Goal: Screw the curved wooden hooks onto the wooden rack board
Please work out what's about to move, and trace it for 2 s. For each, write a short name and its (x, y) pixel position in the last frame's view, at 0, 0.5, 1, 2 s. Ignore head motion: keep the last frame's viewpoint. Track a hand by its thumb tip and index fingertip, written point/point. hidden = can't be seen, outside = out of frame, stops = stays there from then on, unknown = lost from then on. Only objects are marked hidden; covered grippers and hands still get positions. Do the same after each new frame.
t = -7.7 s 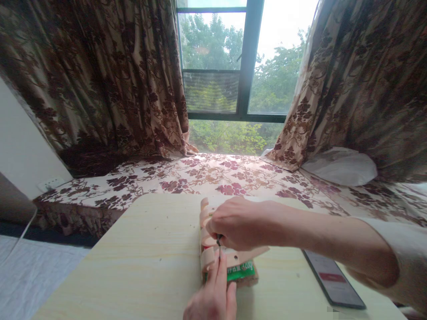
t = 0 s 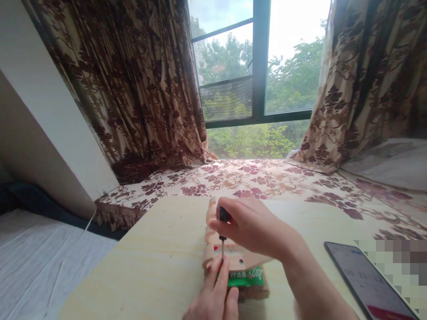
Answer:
black and red screwdriver: (223, 226) (223, 232) (221, 231) (216, 239)
right hand: (216, 224)/(222, 226) (215, 236)/(215, 234) (216, 229)/(214, 229) (223, 237)/(217, 241)

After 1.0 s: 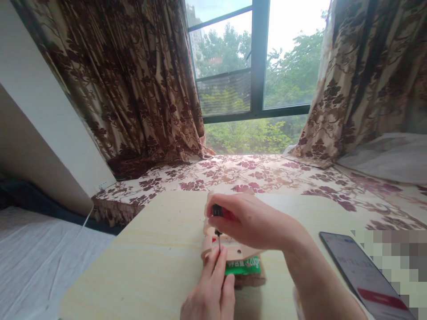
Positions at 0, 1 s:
black and red screwdriver: (218, 222) (213, 230)
right hand: (214, 220)/(212, 220) (220, 227)/(215, 232)

